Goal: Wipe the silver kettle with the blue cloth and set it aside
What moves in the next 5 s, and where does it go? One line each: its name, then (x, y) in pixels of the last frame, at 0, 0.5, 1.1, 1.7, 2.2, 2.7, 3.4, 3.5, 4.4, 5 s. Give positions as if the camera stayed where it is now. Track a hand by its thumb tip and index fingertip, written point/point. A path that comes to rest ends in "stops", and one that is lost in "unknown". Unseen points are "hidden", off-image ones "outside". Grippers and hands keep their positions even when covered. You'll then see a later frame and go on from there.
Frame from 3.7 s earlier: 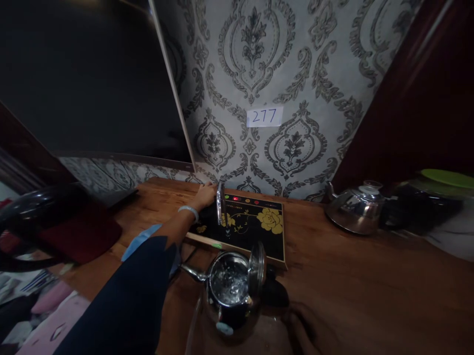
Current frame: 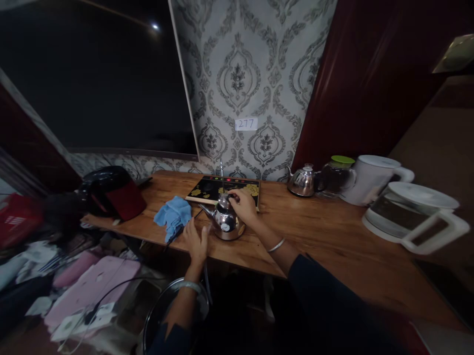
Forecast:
blue cloth: (173, 215) (173, 215) (173, 211) (167, 215) (216, 222) (219, 243) (227, 231) (226, 235) (227, 229) (239, 251)
left hand: (203, 228)/(194, 217) (201, 227)/(193, 216) (186, 217)/(176, 209) (168, 219)/(159, 213) (229, 222)/(226, 208) (220, 244)/(223, 234) (236, 238)/(241, 226) (233, 242)/(238, 230) (223, 221)/(215, 209) (240, 248)/(238, 236)
right hand: (231, 199)/(226, 196) (237, 203)/(231, 194) (233, 211)/(229, 199) (259, 224)/(257, 216) (251, 214)/(245, 208) (251, 214)/(245, 209) (251, 215)/(246, 209) (251, 215)/(246, 209) (252, 216)/(246, 212) (254, 220)/(249, 214)

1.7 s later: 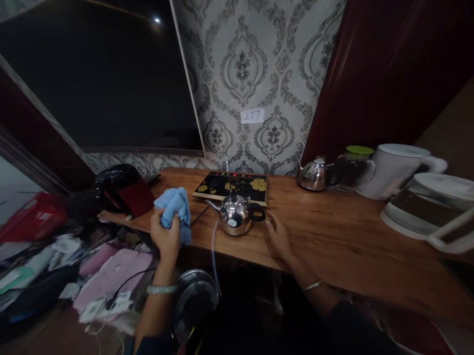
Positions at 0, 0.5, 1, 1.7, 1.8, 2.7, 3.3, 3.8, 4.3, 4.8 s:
blue cloth: (174, 210) (222, 217) (226, 238) (234, 225) (233, 229) (234, 224) (247, 246) (278, 244) (261, 218) (285, 228)
left hand: (176, 214)/(167, 209) (236, 217)/(232, 203) (228, 239)/(230, 229) (243, 232)/(248, 220) (240, 237)/(245, 225) (230, 216)/(221, 204) (247, 243)/(245, 231) (265, 231)/(266, 219) (253, 226)/(251, 218) (258, 222)/(256, 216)
right hand: (267, 219)/(265, 211) (258, 209)/(252, 203) (258, 209)/(252, 204) (258, 210)/(253, 203) (259, 210)/(254, 204) (259, 211)/(253, 206) (261, 215)/(256, 208) (273, 233)/(271, 222) (262, 223)/(257, 206) (288, 226)/(286, 221)

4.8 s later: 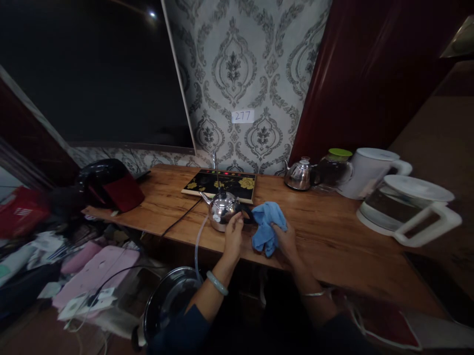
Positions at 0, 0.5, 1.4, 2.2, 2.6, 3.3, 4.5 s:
blue cloth: (267, 225) (271, 226) (272, 227) (247, 225) (255, 222) (244, 216) (235, 231)
left hand: (242, 219)/(241, 214) (252, 213)/(250, 214) (232, 225)/(233, 235) (231, 226)/(234, 234) (222, 223)/(224, 238) (215, 222)/(215, 238) (214, 223)/(217, 235)
right hand: (271, 224)/(270, 218) (278, 224)/(277, 221) (277, 223)/(277, 223) (247, 226)/(244, 215) (256, 217)/(254, 215) (244, 213)/(242, 210) (239, 251)/(227, 235)

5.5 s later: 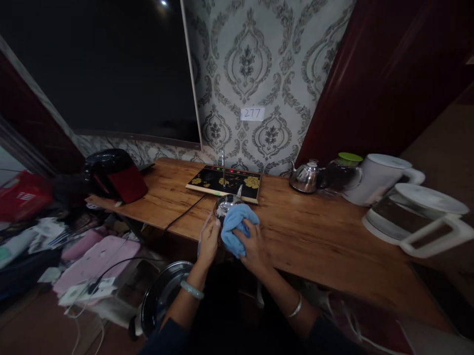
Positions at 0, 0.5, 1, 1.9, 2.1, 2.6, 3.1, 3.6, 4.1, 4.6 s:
silver kettle with black handle: (230, 214) (229, 214) (230, 214) (230, 214) (231, 215) (234, 213) (234, 213) (236, 214) (238, 216) (241, 217)
blue cloth: (238, 228) (255, 208) (251, 219) (240, 219) (247, 232) (250, 261) (207, 231) (225, 208) (221, 221) (230, 202)
right hand: (239, 248)/(230, 229) (258, 208)/(256, 203) (250, 213)/(248, 209) (241, 233)/(236, 216) (248, 247)/(241, 229) (251, 261)/(249, 254) (234, 243)/(230, 229) (230, 238)/(233, 228) (241, 232)/(244, 223) (252, 227)/(251, 221)

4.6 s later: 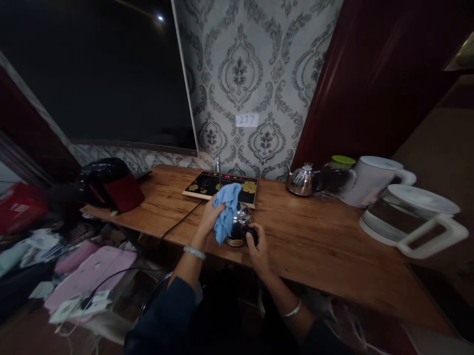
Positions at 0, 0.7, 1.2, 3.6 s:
blue cloth: (226, 209) (220, 232) (230, 231) (227, 255)
left hand: (225, 204)/(224, 198) (217, 229)/(215, 222) (233, 242)/(233, 228) (223, 251)/(228, 235)

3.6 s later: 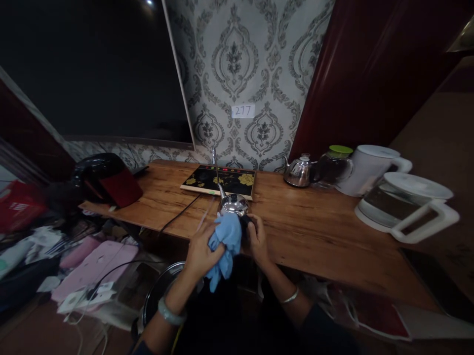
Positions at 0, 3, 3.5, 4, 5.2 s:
silver kettle with black handle: (234, 212) hidden hidden hidden (266, 218)
blue cloth: (224, 245) (212, 196) (170, 194) (168, 198) (168, 198)
left hand: (221, 241)/(225, 226) (210, 188)/(204, 182) (171, 188)/(159, 180) (223, 222)/(217, 206) (225, 223)/(222, 209)

